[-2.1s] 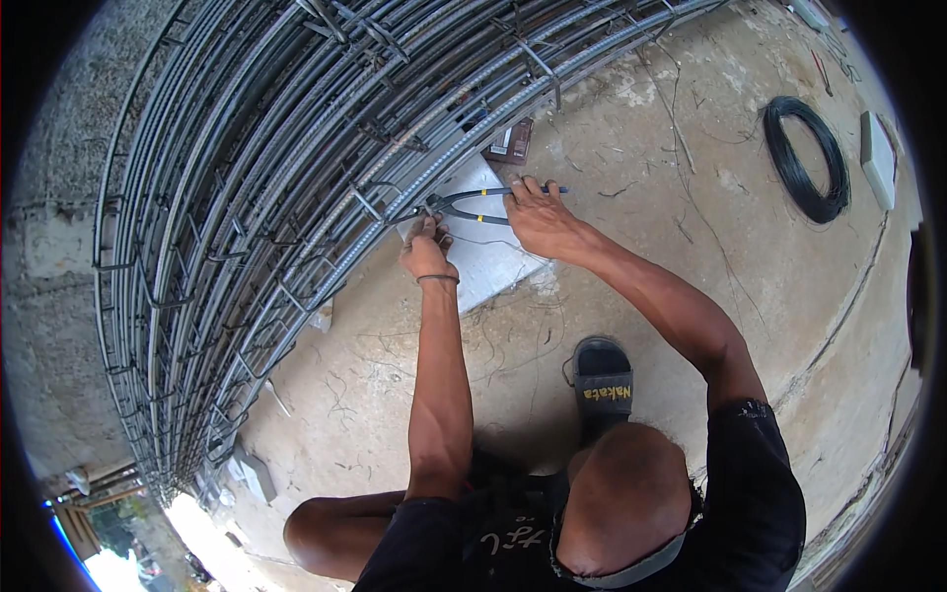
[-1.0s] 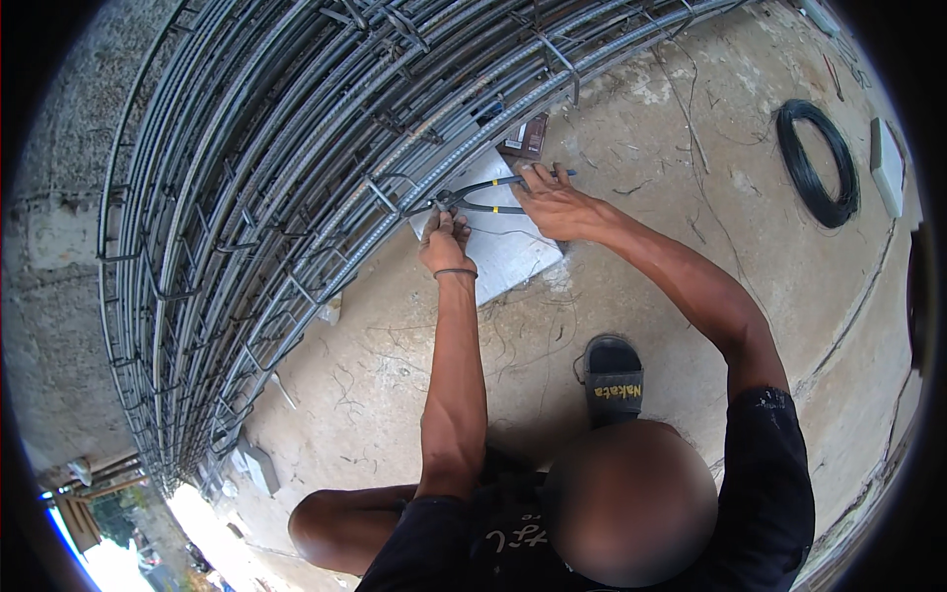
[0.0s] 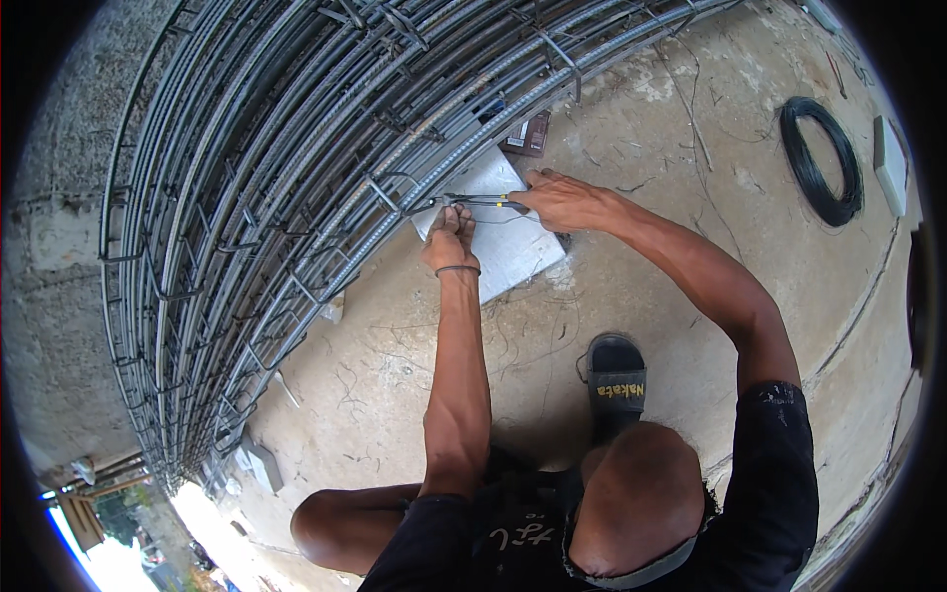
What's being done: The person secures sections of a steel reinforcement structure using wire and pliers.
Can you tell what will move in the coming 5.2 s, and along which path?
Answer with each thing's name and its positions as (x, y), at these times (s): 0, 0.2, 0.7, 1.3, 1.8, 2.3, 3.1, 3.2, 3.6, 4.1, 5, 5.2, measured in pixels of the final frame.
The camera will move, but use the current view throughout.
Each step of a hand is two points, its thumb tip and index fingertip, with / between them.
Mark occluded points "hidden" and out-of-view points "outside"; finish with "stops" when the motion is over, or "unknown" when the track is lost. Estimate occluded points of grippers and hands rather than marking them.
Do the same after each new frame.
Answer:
pincer pliers with dark handles and yellow bands: (500, 200) (500, 200) (503, 201) (505, 194) (506, 199) (500, 200) (506, 217) (512, 231) (528, 276) (521, 273) (514, 257) (524, 271)
short piece of thin tie wire: (476, 221) (479, 211) (500, 192) (478, 188) (477, 193) (474, 197) (457, 210) (462, 221) (467, 260) (460, 246) (464, 232) (479, 248)
long steel rebar cage: (402, 184) (402, 184) (402, 184) (402, 184) (402, 184) (402, 184) (405, 188) (410, 200) (419, 226) (406, 210) (405, 205) (410, 213)
left hand: (449, 208)/(450, 204) (447, 207)/(451, 203) (456, 188)/(470, 177) (467, 175)/(475, 172) (474, 170)/(486, 174) (473, 174)/(482, 179) (410, 212)/(434, 216) (407, 228)/(433, 222) (354, 210)/(400, 233) (348, 199)/(394, 215) (428, 213)/(424, 227) (427, 221)/(424, 245)
right hand: (545, 209)/(515, 199) (543, 205)/(530, 203) (548, 202)/(534, 203) (553, 209)/(543, 169) (528, 205)/(551, 222) (521, 217)/(558, 217) (529, 240)/(556, 229) (540, 251)/(566, 244) (554, 304)/(569, 264) (544, 308)/(559, 273) (538, 289)/(553, 265) (551, 299)/(562, 279)

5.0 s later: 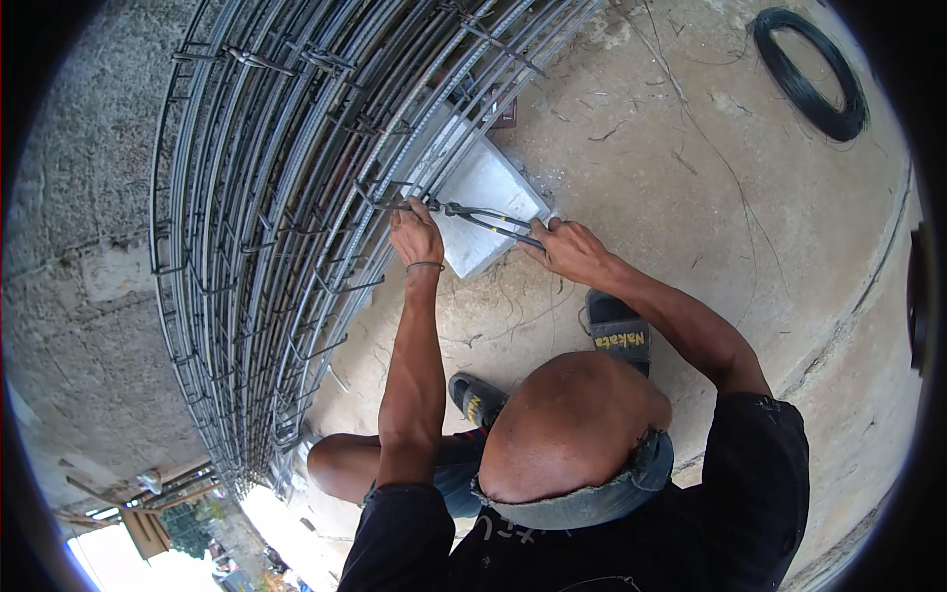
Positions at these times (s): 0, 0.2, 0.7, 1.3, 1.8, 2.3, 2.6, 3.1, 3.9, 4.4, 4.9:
pincer pliers with dark handles and yellow bands: (500, 223) (510, 235) (504, 263) (504, 241) (510, 252) (515, 257) (513, 260) (518, 259) (514, 256) (504, 265) (504, 283)
short piece of thin tie wire: (450, 209) (464, 220) (453, 232) (445, 213) (457, 225) (459, 233) (459, 232) (459, 236) (461, 237) (455, 233) (452, 240)
long steel rebar cage: (397, 195) (400, 201) (397, 210) (399, 200) (406, 208) (406, 215) stops
left hand: (415, 198)/(417, 210) (413, 205)/(418, 226) (411, 213)/(414, 235) (459, 204)/(480, 217) (485, 223)/(497, 233) (488, 224)/(503, 242) (498, 229)/(507, 247) (490, 221)/(500, 243) (490, 227)/(499, 243) (452, 233)/(432, 233) (434, 240)/(433, 251)
right hand: (526, 248)/(541, 225) (537, 256)/(551, 237) (535, 261)/(524, 302) (539, 257)/(547, 247) (546, 282)/(555, 285) (548, 285)/(551, 264) (540, 284)/(546, 279) (555, 277)/(557, 261) (548, 271)/(547, 248) (521, 291)/(535, 287) (512, 304)/(530, 320)

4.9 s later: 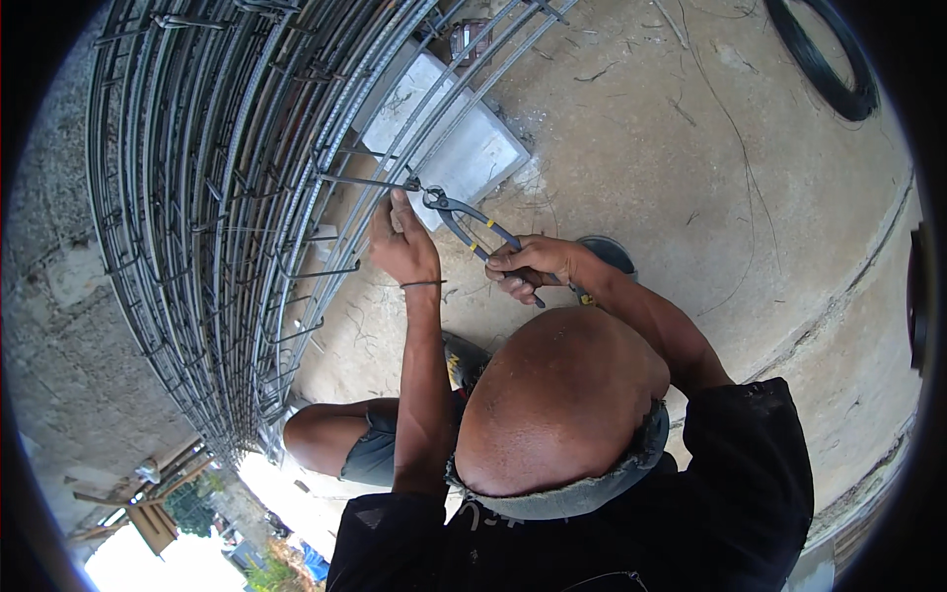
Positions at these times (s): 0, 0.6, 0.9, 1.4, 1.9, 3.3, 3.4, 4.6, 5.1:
pincer pliers with dark handles and yellow bands: (482, 235) (492, 210) (487, 228) (491, 201) (484, 225) (445, 159) (447, 157) (463, 140) (486, 211)
short piece of thin tie wire: (423, 189) (427, 188) (426, 186) (427, 184) (423, 175) (438, 162) (442, 161) (418, 140) (432, 178)
long steel rebar cage: (370, 169) (374, 170) (371, 166) (371, 168) (367, 162) (350, 129) (350, 129) (353, 132) (373, 158)
left hand: (403, 190)/(402, 201) (460, 173)/(475, 188) (467, 187)/(479, 202) (462, 171)/(474, 186) (453, 166)/(461, 186) (423, 156)/(424, 151) (426, 155)/(427, 149) (429, 124)/(436, 122) (462, 172)/(479, 180)
right hand: (492, 259)/(512, 275) (533, 232)/(541, 209) (506, 260)/(520, 262) (534, 229)/(540, 205) (490, 257)/(502, 260) (472, 160)/(483, 156) (473, 160)/(485, 156) (509, 157)/(501, 119) (524, 242)/(528, 245)

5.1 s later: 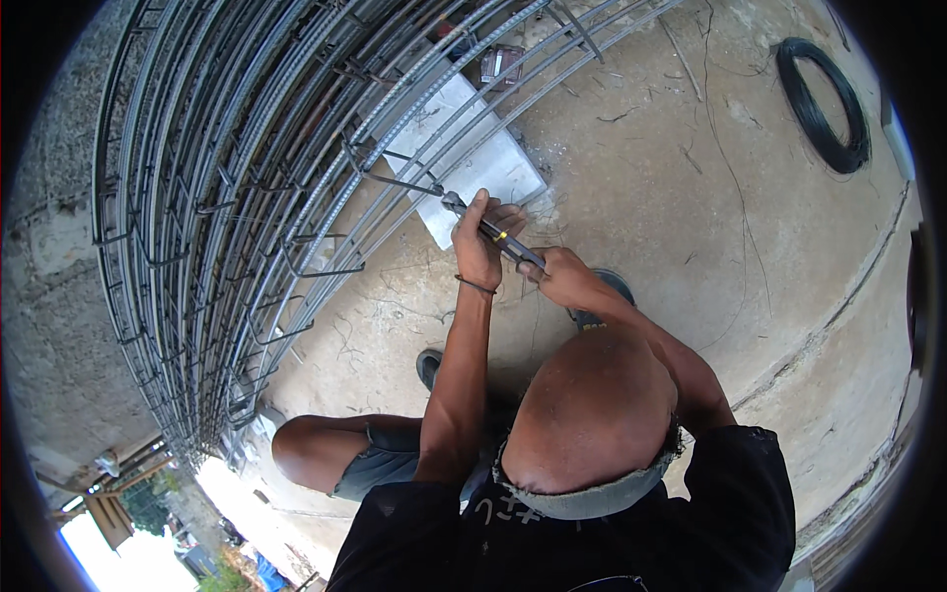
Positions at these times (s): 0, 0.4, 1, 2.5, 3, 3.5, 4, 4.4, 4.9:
pincer pliers with dark handles and yellow bands: (497, 235) (503, 224) (495, 235) (525, 222) (583, 201) (704, 227) stops
short piece of thin tie wire: (447, 197) (445, 190) (448, 195) (481, 195) (528, 175) (571, 201) (585, 165) (573, 118) (645, 90)
long steel rebar cage: (391, 169) (391, 167) (391, 169) (448, 89) stops
left hand: (480, 194)/(494, 204) (475, 178)/(480, 202) (485, 195)/(492, 213) (466, 188)/(482, 181) (519, 161)/(519, 182) (481, 130)/(524, 101) (528, 117)/(548, 122) (503, 102)/(520, 107) (585, 96)/(586, 104)
right hand: (529, 270)/(532, 273) (528, 268)/(529, 250) (502, 274)/(513, 277) (566, 269)/(566, 246) (604, 233)/(619, 209) (594, 197)/(590, 180) (607, 180)/(605, 190) (624, 130)/(605, 125) (636, 28)/(635, 42)

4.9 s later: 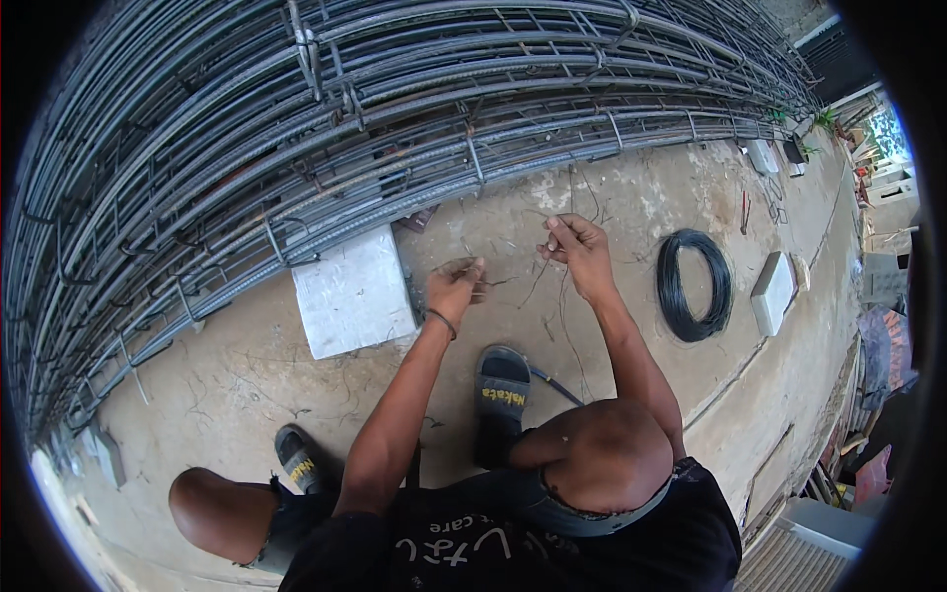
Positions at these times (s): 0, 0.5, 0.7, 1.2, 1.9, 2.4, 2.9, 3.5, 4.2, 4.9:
short piece of thin tie wire: (536, 275) (480, 199) (468, 205) (468, 202) (486, 201) (477, 199) (479, 199) (477, 206) (471, 225) (479, 221)
left hand: (482, 261)/(480, 264) (445, 200)/(446, 199) (435, 206)/(436, 202) (452, 203)/(456, 197) (444, 176)/(456, 169) (459, 205)/(460, 198) (456, 206)/(456, 204) (465, 216)/(464, 215) (467, 214)/(469, 210) (473, 218)/(471, 218)
right hand: (553, 222)/(546, 231) (497, 197)/(494, 204) (481, 205)/(483, 204) (478, 191)/(483, 182) (491, 201)/(492, 194) (491, 198)/(491, 195) (500, 199)/(495, 187) (494, 212)/(488, 205) (474, 235)/(470, 229) (490, 219)/(488, 215)

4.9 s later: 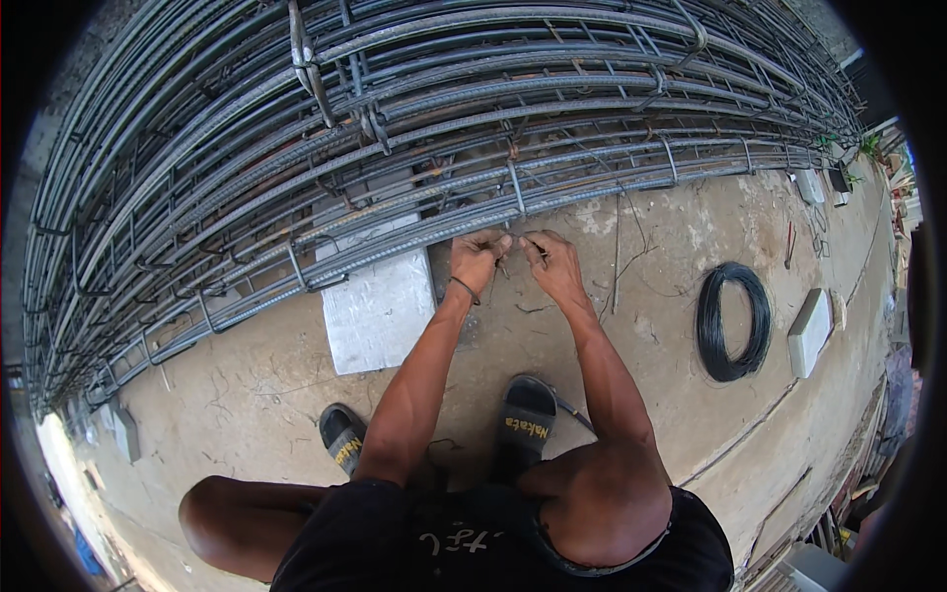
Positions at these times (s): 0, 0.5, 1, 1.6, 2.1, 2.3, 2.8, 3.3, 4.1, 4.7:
short piece of thin tie wire: (515, 243) (510, 249) (504, 239) (507, 238) (501, 241) (495, 240) (502, 258) (499, 239) (500, 229) (505, 234)
left hand: (508, 239)/(507, 239) (508, 240)/(506, 236) (501, 244)/(501, 234) (501, 243)/(504, 238) (492, 242)/(490, 239) (480, 237)/(479, 233) (485, 257)/(486, 254) (528, 259)/(522, 258) (504, 228)/(495, 228) (499, 230)/(493, 222)
right hand: (527, 242)/(525, 237) (513, 255)/(506, 243) (509, 235)/(516, 232) (512, 232)/(514, 229) (507, 236)/(513, 237) (504, 237)/(507, 238) (520, 260)/(516, 251) (497, 260)/(498, 250) (555, 445)/(559, 417) (563, 426)/(565, 410)

